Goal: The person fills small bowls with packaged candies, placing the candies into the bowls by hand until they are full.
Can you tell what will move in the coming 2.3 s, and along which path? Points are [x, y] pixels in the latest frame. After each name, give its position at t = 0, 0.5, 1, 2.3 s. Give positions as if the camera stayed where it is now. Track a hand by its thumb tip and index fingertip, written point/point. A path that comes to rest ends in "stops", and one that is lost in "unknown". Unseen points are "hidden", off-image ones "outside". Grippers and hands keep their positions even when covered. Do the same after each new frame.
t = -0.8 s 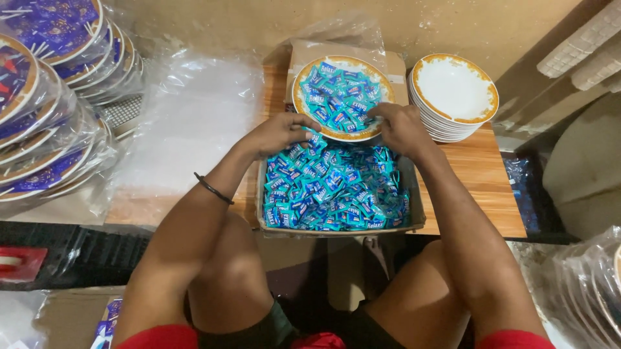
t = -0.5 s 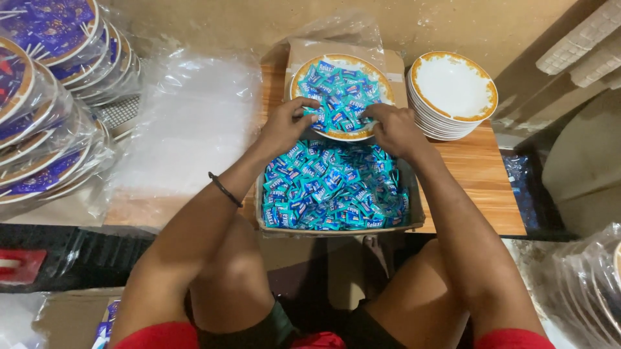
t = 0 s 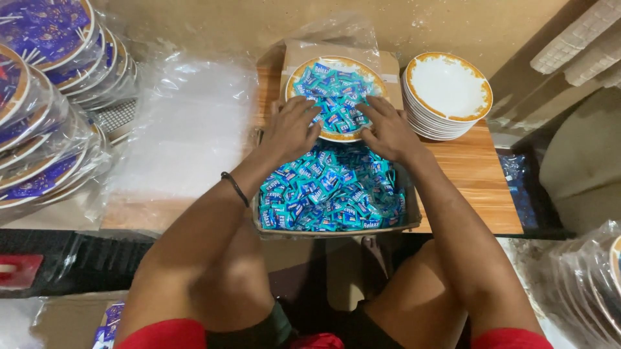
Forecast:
left hand: [320, 122]/[320, 110] [326, 134]/[321, 109] [292, 164]/[288, 157] [301, 156]/[308, 151]
right hand: [366, 130]/[357, 109] [371, 125]/[365, 110] [356, 181]/[355, 166] [367, 139]/[360, 140]

